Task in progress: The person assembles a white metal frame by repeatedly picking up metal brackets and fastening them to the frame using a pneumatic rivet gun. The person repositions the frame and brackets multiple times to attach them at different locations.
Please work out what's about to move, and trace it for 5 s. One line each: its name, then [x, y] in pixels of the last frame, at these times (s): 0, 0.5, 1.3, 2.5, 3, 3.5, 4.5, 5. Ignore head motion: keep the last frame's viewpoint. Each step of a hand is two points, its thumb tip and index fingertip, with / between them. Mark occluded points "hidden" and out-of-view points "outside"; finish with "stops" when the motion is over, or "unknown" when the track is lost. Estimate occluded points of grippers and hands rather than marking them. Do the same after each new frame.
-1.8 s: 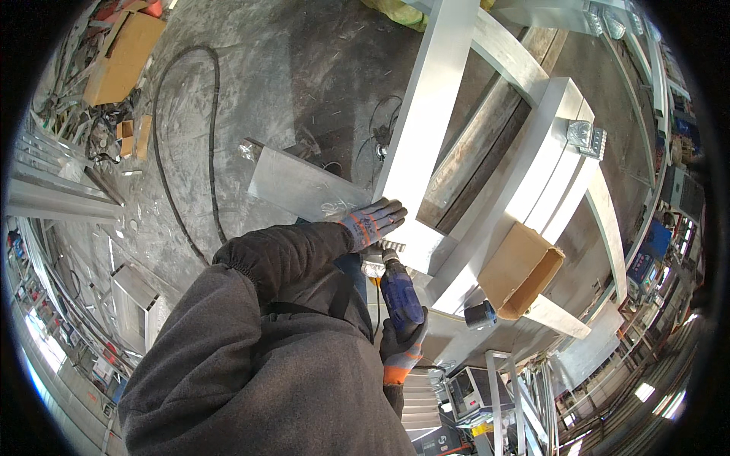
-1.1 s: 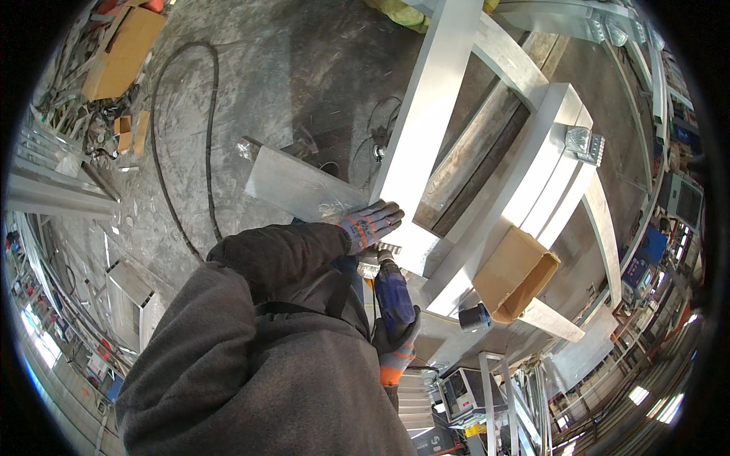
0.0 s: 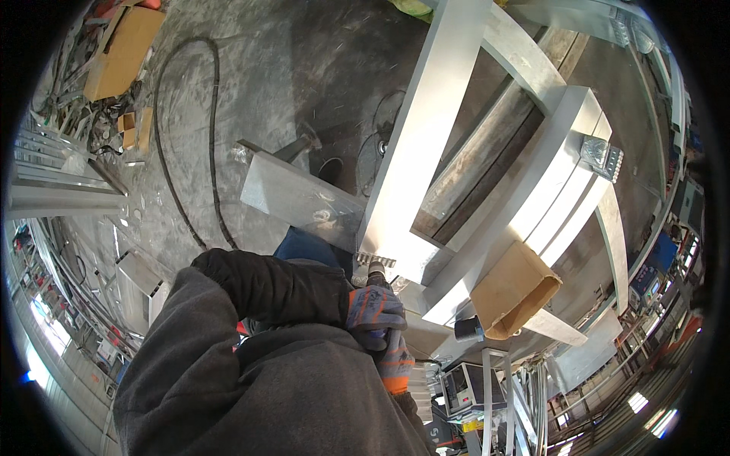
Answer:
blue electric drill: [376, 283] [376, 283] [375, 281] [382, 306] [440, 276] [412, 246] [416, 264] [416, 264]
curved white metal beam with end bracket: [424, 125] [424, 125] [424, 125] [441, 112] [432, 125] [429, 108] [431, 108] [434, 127]
left hand: [383, 346]/[404, 327] [378, 347]/[400, 328] [378, 346]/[402, 326] [363, 244]/[384, 220] [362, 238]/[385, 212] [351, 229]/[382, 203] [360, 234]/[385, 210] [364, 245]/[383, 226]
right hand: [369, 346]/[387, 329] [367, 348]/[388, 324] [373, 347]/[385, 329] [383, 344]/[401, 309] [432, 287]/[427, 276] [404, 256]/[401, 249] [512, 277]/[515, 269] [448, 292]/[448, 286]

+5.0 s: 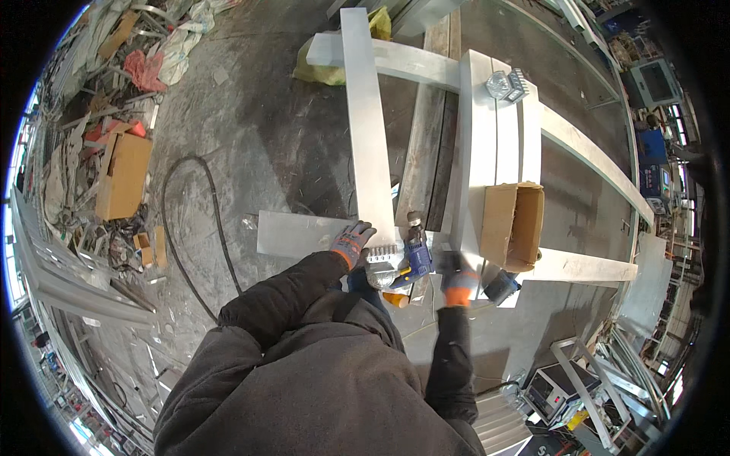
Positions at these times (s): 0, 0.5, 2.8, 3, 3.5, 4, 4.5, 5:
pneumatic rivet gun: [502, 285] [502, 285] [411, 281] [414, 281] [407, 273] [398, 268] [398, 260] [400, 298]
left hand: [366, 251]/[374, 229] [362, 259]/[375, 247] [373, 264]/[384, 252] [373, 263]/[384, 251] [364, 249]/[373, 239] [380, 255]/[389, 237] [377, 254]/[388, 240] [384, 272]/[387, 271]
right hand: [453, 254]/[451, 250] [388, 257]/[392, 258] [398, 291]/[402, 284] [400, 291]/[404, 283] [396, 281]/[399, 276] [388, 273]/[394, 265] [382, 250]/[385, 242] [393, 297]/[392, 283]

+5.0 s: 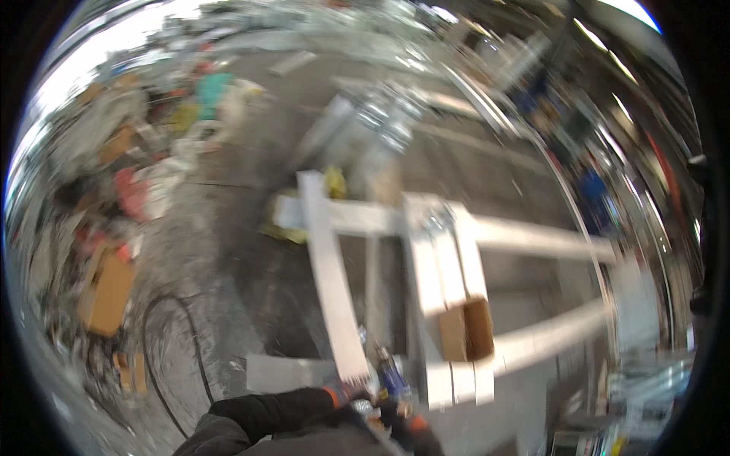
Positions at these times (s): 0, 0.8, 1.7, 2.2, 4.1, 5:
pneumatic rivet gun: [382, 413] [477, 377] stops
curved white metal beam with end bracket: [331, 279] [321, 286] [319, 282] [324, 274] [140, 344] [210, 162]
left hand: [364, 398]/[367, 397] [312, 400]/[308, 387] [329, 354]/[318, 353] [333, 335]/[335, 338] [129, 352]/[141, 335] [204, 167]/[218, 168]
right hand: [375, 414]/[373, 403] [482, 357]/[480, 359] [479, 374]/[482, 372] [385, 418]/[397, 416] [133, 345]/[132, 313] [191, 151]/[205, 135]

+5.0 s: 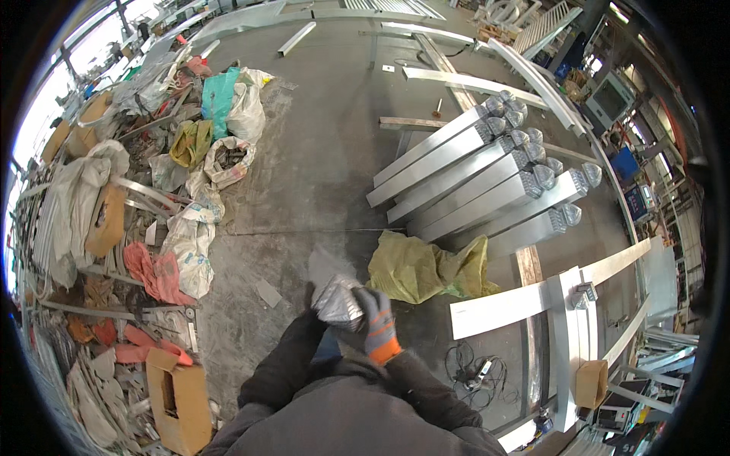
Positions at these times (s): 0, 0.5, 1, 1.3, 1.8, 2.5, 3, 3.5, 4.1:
curved white metal beam with end bracket: [332, 285] [389, 193] [426, 142] [441, 159] [445, 150] [445, 150] hidden hidden hidden
left hand: [311, 282]/[338, 281] [383, 193]/[398, 213] [400, 153]/[402, 164] [334, 166]/[335, 174] [321, 161]/[322, 169] [411, 231]/[412, 241] [402, 361]/[397, 365] outside [439, 447]/[438, 442]
right hand: [341, 326]/[359, 290] [400, 219]/[434, 203] [468, 136]/[483, 136] [494, 163]/[511, 164] [497, 152]/[508, 157] [408, 223]/[406, 223] [380, 320]/[381, 318] outside/[385, 453] outside

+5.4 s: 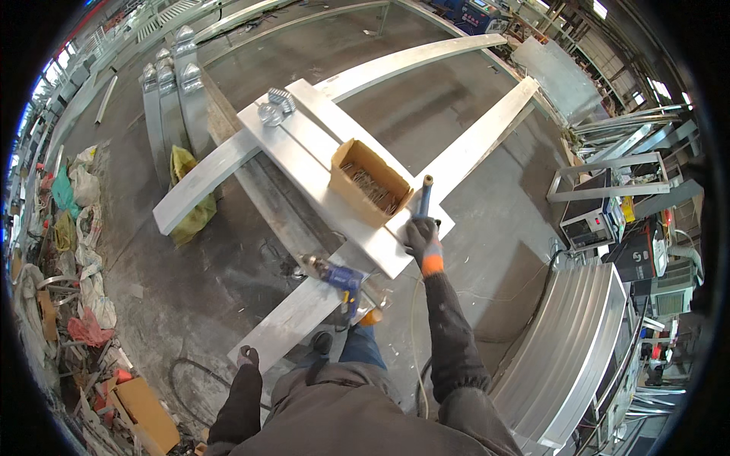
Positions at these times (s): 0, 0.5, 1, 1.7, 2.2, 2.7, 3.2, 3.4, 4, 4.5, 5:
blue electric drill: [342, 278] [342, 278] [345, 280] [345, 280] [345, 280] [345, 280] [345, 280] [331, 274] [360, 246] [367, 253] [367, 253]
small cardboard box of rivets: [370, 182] [378, 177] [452, 148] [456, 159] stops
curved white metal beam: [316, 194] [316, 194] [316, 194] [318, 203] [314, 192] [296, 198] [232, 245] [232, 251] [238, 235] stops
ornate silver metal bracket: [275, 108] [275, 108] [275, 108] [275, 108] [275, 108] [275, 108] [275, 108] [275, 108] [275, 108] [283, 110] [310, 159]
left hand: [253, 349]/[251, 348] [319, 302]/[313, 295] [336, 264]/[331, 256] [316, 221]/[309, 236] [333, 200]/[296, 213] [309, 211]/[287, 225] [235, 253]/[237, 252] [239, 261]/[241, 261] [252, 250]/[249, 256] [257, 262]/[257, 270] [255, 254]/[251, 264]
right hand: [409, 227]/[418, 222] [412, 192]/[408, 195] [483, 174]/[478, 175] [478, 194]/[483, 193] [417, 220]/[424, 206] [369, 296]/[375, 255] [304, 318]/[307, 288] [332, 284]/[343, 256] [356, 242]/[359, 217] [278, 125]/[274, 112] [304, 169]/[315, 150]

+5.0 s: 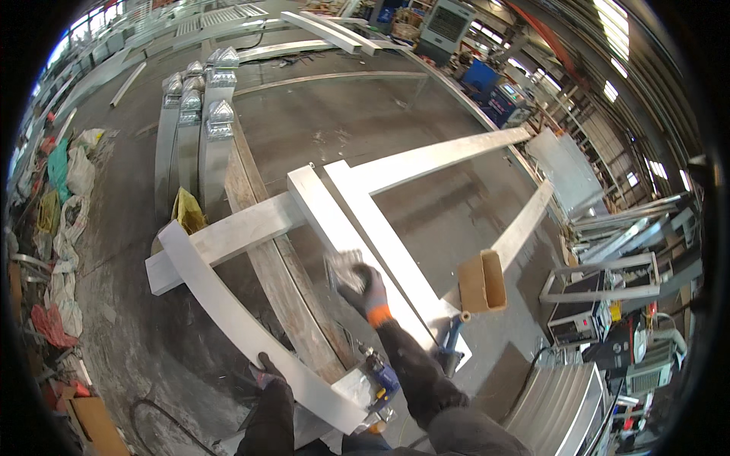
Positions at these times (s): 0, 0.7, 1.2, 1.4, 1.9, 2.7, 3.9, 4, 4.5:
curved white metal beam: [245, 334] [288, 369] [301, 387] [297, 386] [275, 366] [282, 373] [259, 375] [257, 373] [245, 358]
ornate silver metal bracket: [346, 271] [358, 431] [341, 421] [338, 420] [336, 411] [344, 424] stops
left hand: [263, 352]/[254, 356] [319, 401]/[341, 387] [315, 401]/[340, 391] [315, 405]/[337, 392] [319, 401]/[334, 390] [361, 424]/[351, 402] [274, 387]/[255, 384] [269, 382]/[255, 378] [257, 369]/[253, 357]
right hand: [342, 290]/[357, 269] [395, 444]/[390, 435] [385, 439]/[383, 427] [372, 440]/[379, 426] [356, 427]/[359, 424] [371, 392]/[370, 386] [389, 380]/[384, 383] [390, 381]/[386, 385] [344, 437]/[348, 427]

